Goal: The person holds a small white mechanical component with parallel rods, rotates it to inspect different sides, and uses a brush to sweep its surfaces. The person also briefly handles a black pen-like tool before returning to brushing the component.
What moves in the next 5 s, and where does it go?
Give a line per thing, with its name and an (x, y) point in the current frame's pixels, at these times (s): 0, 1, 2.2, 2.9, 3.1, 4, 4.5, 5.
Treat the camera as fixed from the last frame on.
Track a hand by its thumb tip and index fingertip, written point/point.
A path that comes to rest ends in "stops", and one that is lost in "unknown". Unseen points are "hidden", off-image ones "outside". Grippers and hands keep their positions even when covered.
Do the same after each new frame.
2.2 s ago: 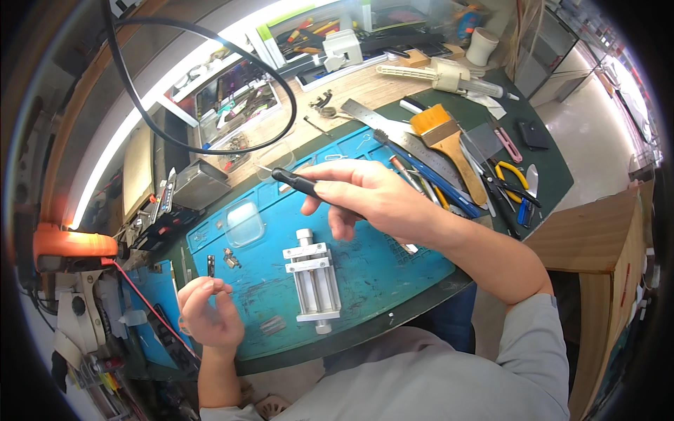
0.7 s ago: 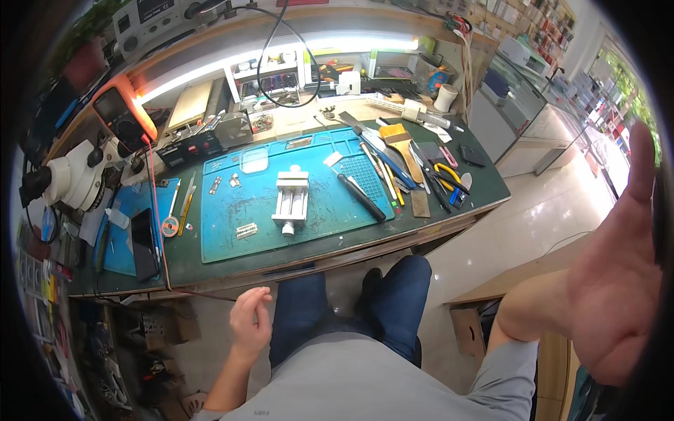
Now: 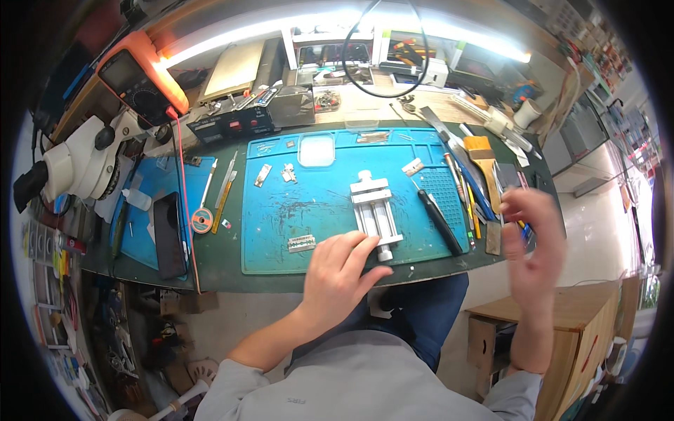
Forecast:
small silver metal vise with parallel rods: (375, 215) (375, 215) (375, 215) (375, 215) (375, 215) (375, 215) (376, 205) (333, 218)
wooden brush with yellow bristles: (484, 168) (504, 156) (397, 188) (434, 183) (443, 168) (446, 162) (421, 195) (401, 219)
left hand: (375, 268)/(369, 243) (339, 268)/(343, 250) (348, 273)/(344, 258) (348, 269)/(336, 247) (346, 269)/(337, 243) (373, 277)/(376, 253) (406, 252)/(403, 237) (319, 254)/(298, 205)
right hand: (509, 232)/(513, 200) (518, 182)/(524, 181) (420, 193)/(415, 190) (434, 170)/(434, 170) (468, 157)/(461, 160) (472, 152)/(469, 157) (444, 168)/(428, 157) (410, 228)/(390, 187)

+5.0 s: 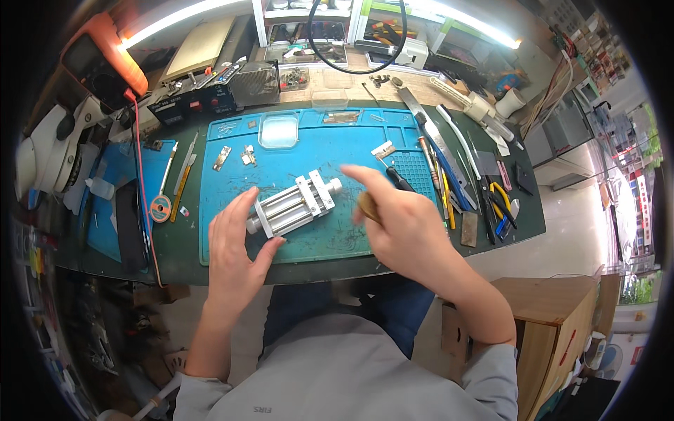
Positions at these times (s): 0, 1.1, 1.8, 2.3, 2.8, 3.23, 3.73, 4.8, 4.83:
small silver metal vise with parallel rods: (294, 205) (296, 208) (300, 209) (310, 216) (312, 221) (309, 223) (311, 226) (307, 306) (313, 308)
wooden brush with yellow bristles: (369, 207) (382, 207) (429, 206) (365, 199) (362, 193) (343, 201) (332, 224) (343, 331) (338, 337)
left hand: (280, 244)/(256, 192) (279, 244)/(247, 184) (294, 248)/(258, 191) (317, 250)/(282, 200) (317, 258)/(287, 210) (314, 259)/(284, 210) (312, 262)/(283, 217) (310, 337)/(283, 298) (311, 338)/(288, 298)
right hand: (378, 217)/(356, 172) (396, 209)/(370, 171) (432, 153)/(408, 162) (356, 181)/(366, 185) (352, 176)/(365, 185) (338, 196)/(350, 196) (333, 225)/(342, 223) (353, 345)/(356, 339) (353, 355)/(355, 349)

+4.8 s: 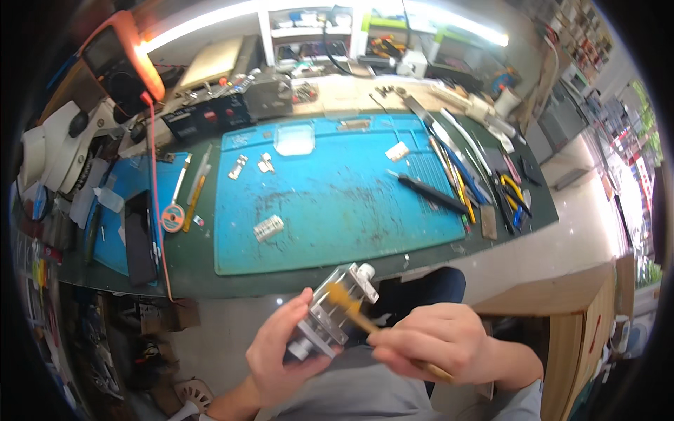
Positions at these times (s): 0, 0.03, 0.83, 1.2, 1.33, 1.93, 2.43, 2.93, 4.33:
small silver metal vise with parallel rods: (331, 313) (336, 314) (405, 359) (424, 371) (424, 369) (416, 368) (407, 360) (409, 356) (403, 350)
wooden brush with yellow bristles: (374, 329) (369, 338) (487, 366) (477, 379) (469, 370) (467, 362) (475, 370) (463, 353) (485, 382)
left hand: (334, 348)/(304, 305) (336, 350)/(309, 304) (392, 385)/(396, 349) (409, 396)/(418, 367) (410, 393)/(421, 366) (400, 391)/(406, 360) (394, 389)/(398, 362) (399, 380)/(406, 360) (393, 384)/(390, 362)
right hand: (386, 345)/(389, 335) (387, 356)/(389, 348) (492, 376)/(490, 365) (470, 392)/(485, 383) (462, 384)/(473, 380) (461, 375)/(474, 367) (470, 392)/(482, 380) (461, 350)/(465, 349) (488, 383)/(490, 382)

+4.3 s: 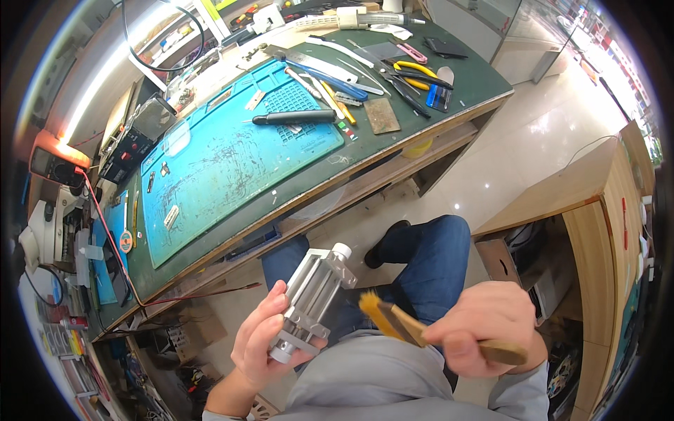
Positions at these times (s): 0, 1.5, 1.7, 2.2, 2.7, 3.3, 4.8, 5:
small silver metal vise with parallel rods: (314, 298) (306, 289) (309, 295) (327, 303) (317, 302) (305, 295) (295, 288) (295, 287)
wooden brush with yellow bristles: (422, 335) (401, 337) (404, 294) (360, 317) (347, 313) (389, 318) (400, 269) (392, 271)
left hand: (327, 341)/(278, 312) (308, 331)/(254, 278) (323, 339)/(273, 292) (326, 346)/(304, 329) (328, 344)/(283, 314) (314, 344)/(258, 290) (288, 333)/(249, 269) (289, 333)/(251, 269)
right hand: (426, 336)/(436, 335) (422, 346)/(414, 335) (418, 317)/(423, 295) (354, 317)/(364, 306) (349, 312)/(351, 302) (395, 274)/(383, 298) (356, 282)/(347, 246) (351, 278)/(346, 241)

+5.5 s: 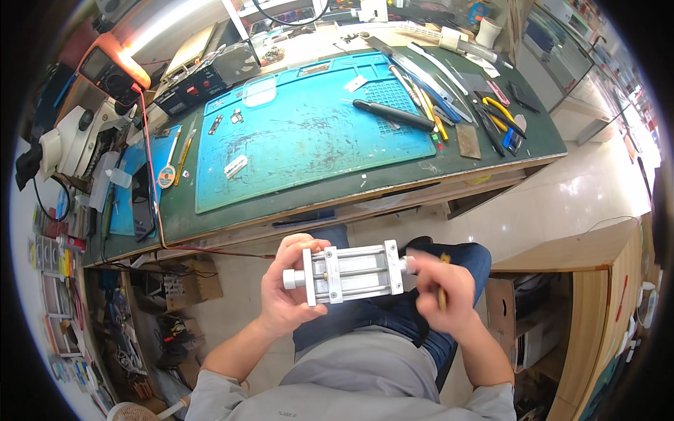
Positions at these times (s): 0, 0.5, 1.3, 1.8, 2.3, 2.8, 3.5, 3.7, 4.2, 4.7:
small silver metal vise with parallel rods: (352, 273) (349, 276) (338, 277) (339, 277) (332, 278) (337, 279) stops
wooden brush with yellow bristles: (442, 293) (462, 307) (438, 300) (425, 296) (438, 291) (428, 300) (424, 295) (425, 296) (424, 290) (424, 289)
left hand: (329, 317)/(313, 241) (321, 315)/(309, 241) (306, 314)/(296, 237) (303, 316)/(299, 236) (296, 318)/(296, 239) (300, 315)/(299, 237) (294, 306)/(300, 235) (294, 302)/(300, 235) (293, 293)/(303, 238) (300, 305)/(296, 238)
right hand: (406, 299)/(411, 263) (423, 310)/(435, 264) (413, 280)/(415, 243) (389, 296)/(399, 259) (397, 291)/(416, 248) (387, 295)/(398, 265) (385, 293)/(398, 274) (386, 288)/(398, 273) (386, 283)/(398, 271) (388, 282)/(393, 262)

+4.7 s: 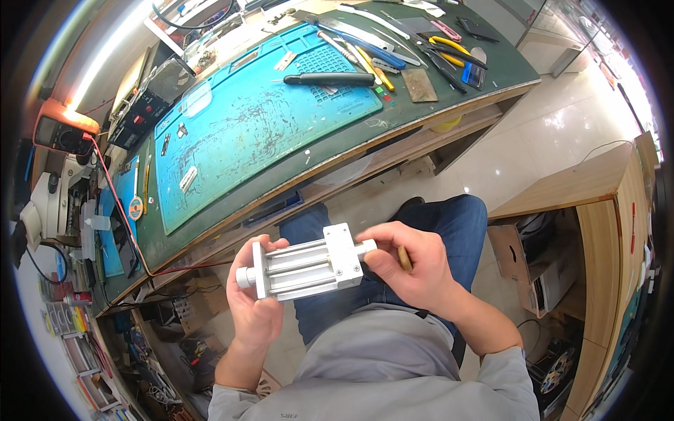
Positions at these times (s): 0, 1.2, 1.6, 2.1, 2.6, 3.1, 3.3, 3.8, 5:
small silver metal vise with parallel rods: (307, 264) (333, 283) (330, 283) (345, 293) stops
wooden brush with yellow bristles: (404, 259) (394, 273) (397, 267) (389, 277) stops
left hand: (268, 305)/(260, 234) (328, 288)/(317, 241) (346, 295)/(335, 255) (349, 295)/(345, 264) (344, 295)/(342, 264) unknown
right hand: (361, 260)/(363, 236) (356, 289)/(345, 243) (362, 284)/(348, 250) (367, 284)/(343, 247) stops

